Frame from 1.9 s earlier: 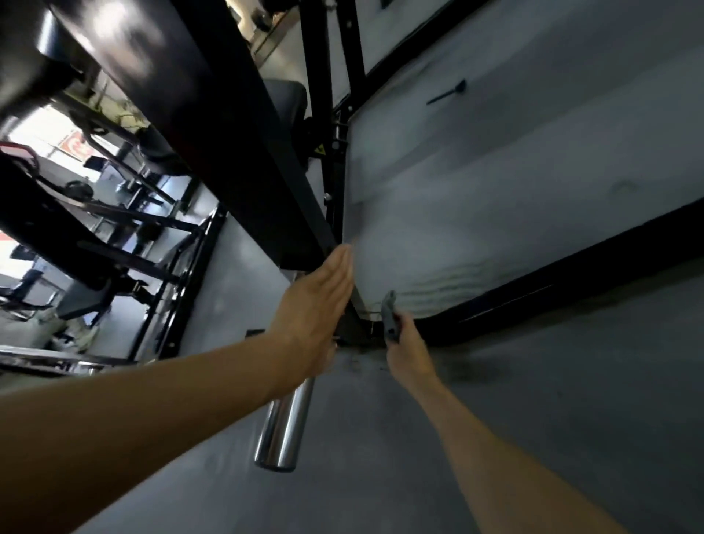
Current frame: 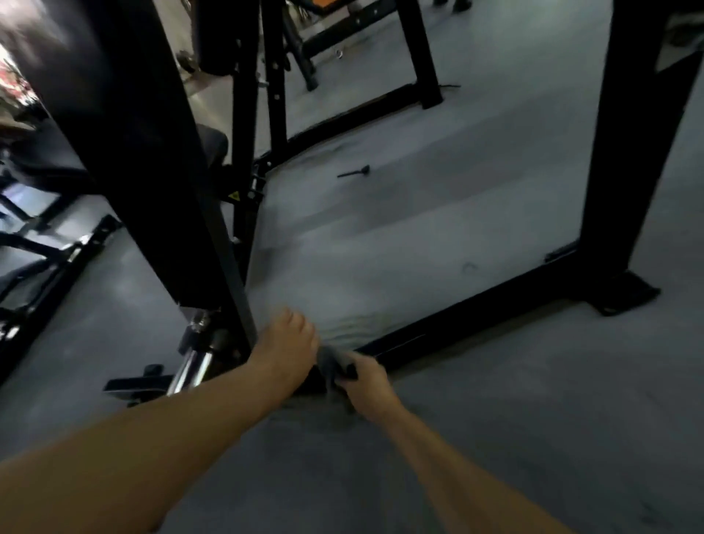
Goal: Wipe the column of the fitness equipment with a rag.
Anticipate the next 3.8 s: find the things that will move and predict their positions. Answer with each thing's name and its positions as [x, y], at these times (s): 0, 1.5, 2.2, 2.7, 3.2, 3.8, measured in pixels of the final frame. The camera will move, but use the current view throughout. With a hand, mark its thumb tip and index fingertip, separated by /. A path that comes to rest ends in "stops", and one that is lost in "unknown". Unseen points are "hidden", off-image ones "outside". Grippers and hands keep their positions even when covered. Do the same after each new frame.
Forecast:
gray rag: [334, 366] [693, 272] [613, 294] [589, 244] [585, 266] [573, 267]
left hand: [302, 343]/[304, 327] [537, 320]/[541, 265] [530, 293]/[543, 264] stops
right hand: [340, 379]/[338, 366] [688, 265]/[694, 267] [608, 316]/[604, 306] [611, 254]/[601, 242] [596, 299]/[579, 252] [586, 301]/[577, 253]

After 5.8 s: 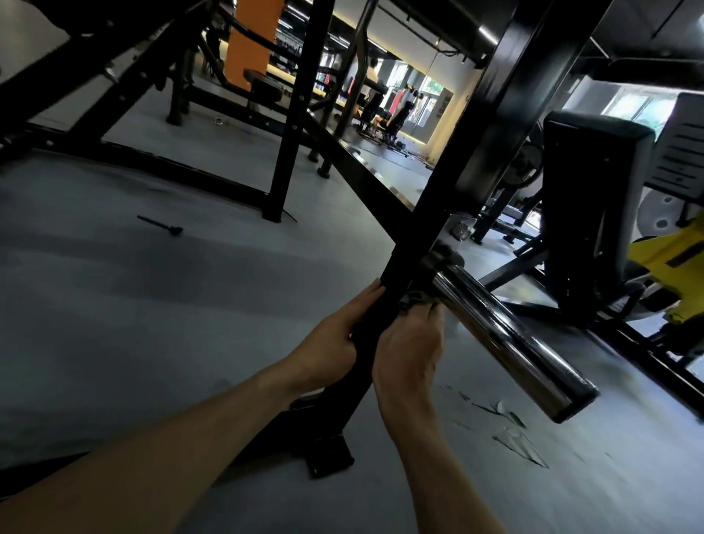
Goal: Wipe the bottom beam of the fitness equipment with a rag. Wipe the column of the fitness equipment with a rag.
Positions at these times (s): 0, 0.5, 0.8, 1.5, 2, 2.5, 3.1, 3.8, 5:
gray rag: [416, 299] [411, 304] [407, 302] [379, 279] [456, 290] [465, 271] [457, 269] [484, 220] outside
left hand: [349, 341]/[383, 285] [337, 352]/[385, 292] [331, 351]/[381, 293] [325, 305]/[370, 246] [443, 287]/[453, 242] [457, 259]/[458, 251] [444, 255]/[447, 248] [494, 209]/[469, 218] [594, 4]/outside
right hand: [410, 316]/[426, 302] [416, 315]/[415, 303] [410, 314]/[402, 307] [418, 282]/[414, 243] [472, 284]/[463, 264] [474, 248]/[465, 256] [450, 252]/[456, 276] [489, 233]/[483, 231] outside

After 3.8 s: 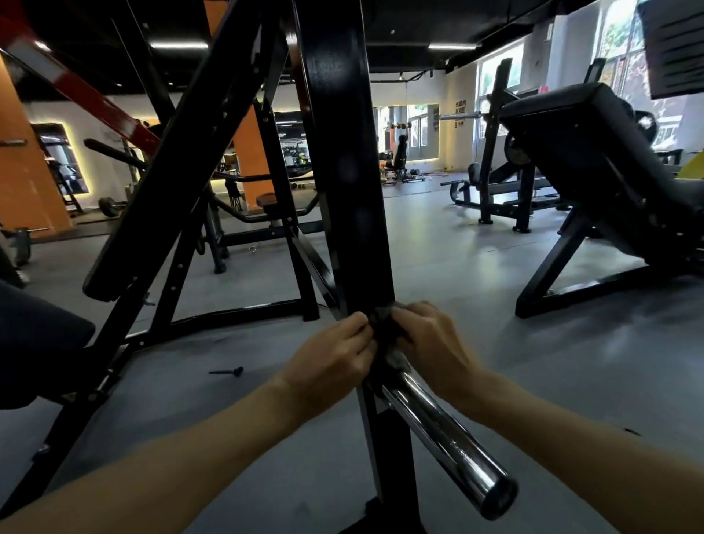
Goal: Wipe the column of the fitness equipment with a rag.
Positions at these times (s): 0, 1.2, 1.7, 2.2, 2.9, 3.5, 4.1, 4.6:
gray rag: [384, 334] [363, 134] outside [339, 35] outside outside outside outside
left hand: [376, 332]/[372, 337] [345, 192]/[342, 179] [271, 12]/outside [236, 34]/outside [244, 33]/outside [240, 32]/outside outside outside
right hand: [396, 338]/[394, 337] [375, 157]/[367, 129] outside [307, 72]/[334, 2] outside outside outside outside

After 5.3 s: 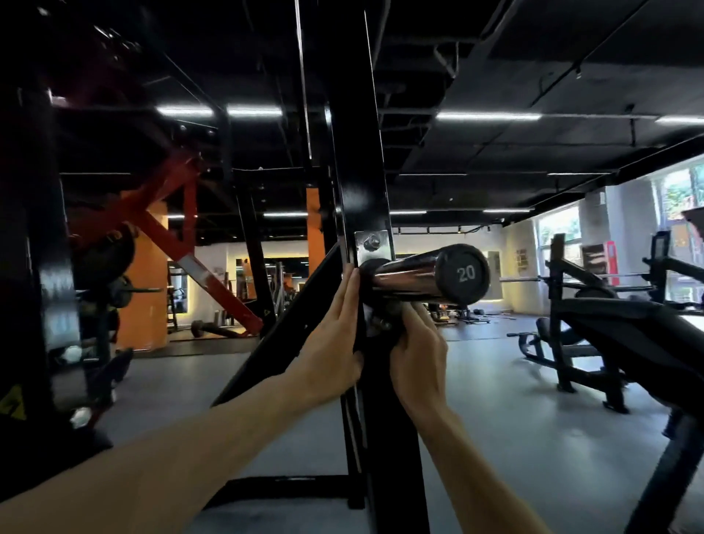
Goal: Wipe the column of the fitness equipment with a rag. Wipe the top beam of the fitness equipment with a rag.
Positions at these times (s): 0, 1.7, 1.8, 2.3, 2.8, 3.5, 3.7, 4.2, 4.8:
gray rag: [389, 319] hidden hidden [394, 259] [380, 250] [404, 266] [390, 266] [409, 219] outside
left hand: [367, 349]/[352, 262] [355, 232]/[381, 199] [351, 240]/[373, 201] [336, 220]/[378, 208] [331, 215]/[379, 204] [337, 209]/[383, 212] [331, 202]/[384, 210] [332, 162]/[373, 167] outside

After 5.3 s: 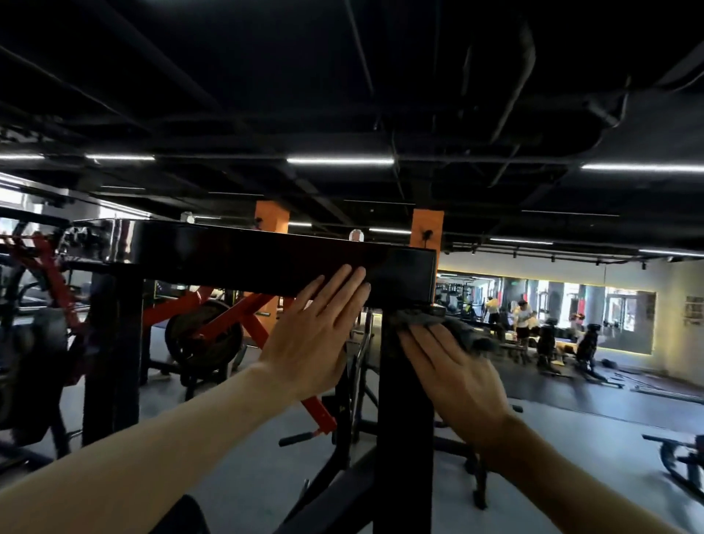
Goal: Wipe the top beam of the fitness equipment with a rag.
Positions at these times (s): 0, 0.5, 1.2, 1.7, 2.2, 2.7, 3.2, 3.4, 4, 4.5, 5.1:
gray rag: [445, 330] [429, 327] [358, 284] [341, 283] [449, 307] [422, 303] [429, 319] [446, 338] [469, 395] [483, 500] [505, 501]
left hand: [347, 342]/[360, 281] [338, 339]/[359, 282] [300, 327]/[306, 266] [302, 329]/[299, 273] [328, 338]/[329, 273] [413, 355]/[414, 294] [411, 361]/[425, 289] [414, 359]/[428, 286] [439, 397]/[440, 309] [479, 480]/[448, 476] [499, 487]/[481, 479]
right hand: [431, 358]/[411, 332] [446, 359]/[432, 314] [381, 323]/[371, 292] [364, 313]/[358, 290] [445, 344]/[454, 315] [436, 312]/[430, 293] [428, 346]/[422, 328] [443, 372]/[432, 347] [475, 377]/[461, 363] [490, 480]/[481, 465] [508, 460]/[498, 480]

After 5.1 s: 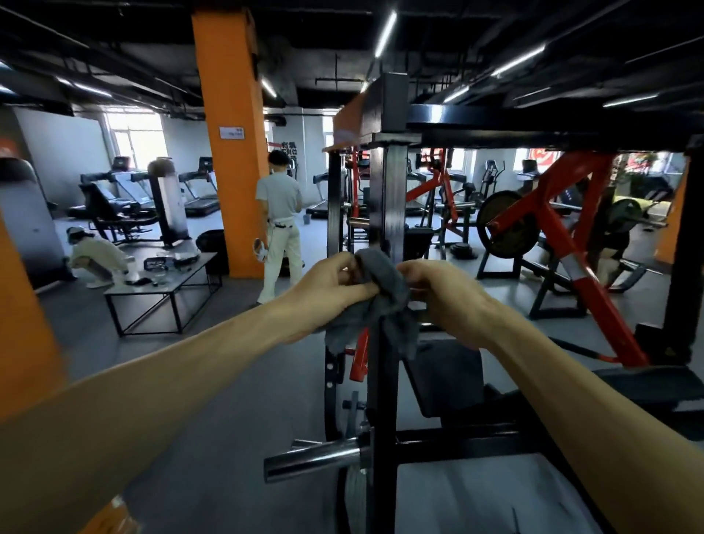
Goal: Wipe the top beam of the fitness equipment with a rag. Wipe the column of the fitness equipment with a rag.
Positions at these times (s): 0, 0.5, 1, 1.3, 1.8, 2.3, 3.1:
gray rag: [376, 303] [476, 285] [524, 294] [474, 286] [458, 300] [452, 323] [466, 186]
left hand: [375, 290]/[369, 280] [480, 298]/[421, 264] [518, 279]/[497, 265] [410, 237]/[453, 252] [400, 251]/[377, 254] [418, 292]/[404, 307] [442, 185]/[430, 77]
right hand: [399, 281]/[379, 286] [471, 236]/[452, 242] [504, 228]/[506, 259] [479, 209]/[468, 231] [483, 231]/[477, 247] [479, 291]/[488, 297] [475, 176]/[473, 169]

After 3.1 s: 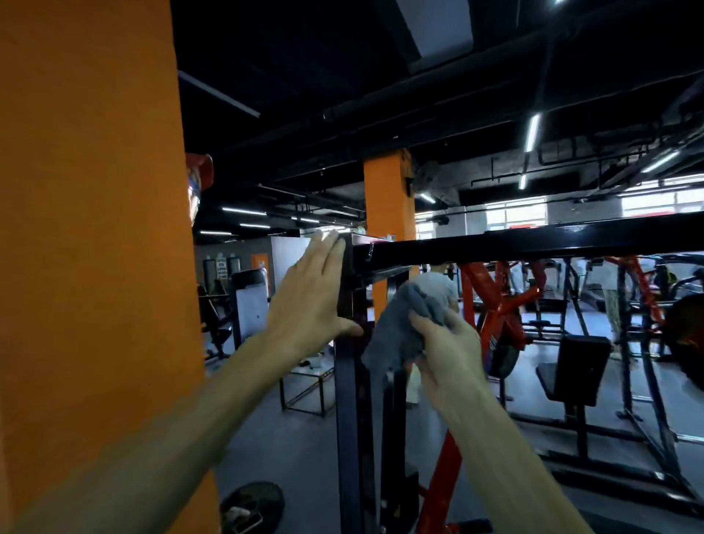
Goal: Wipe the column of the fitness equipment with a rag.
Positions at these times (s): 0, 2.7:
gray rag: [401, 328] [361, 303]
left hand: [366, 328]/[339, 238] [348, 328]/[358, 229]
right hand: [413, 317]/[412, 309] [364, 313]/[371, 292]

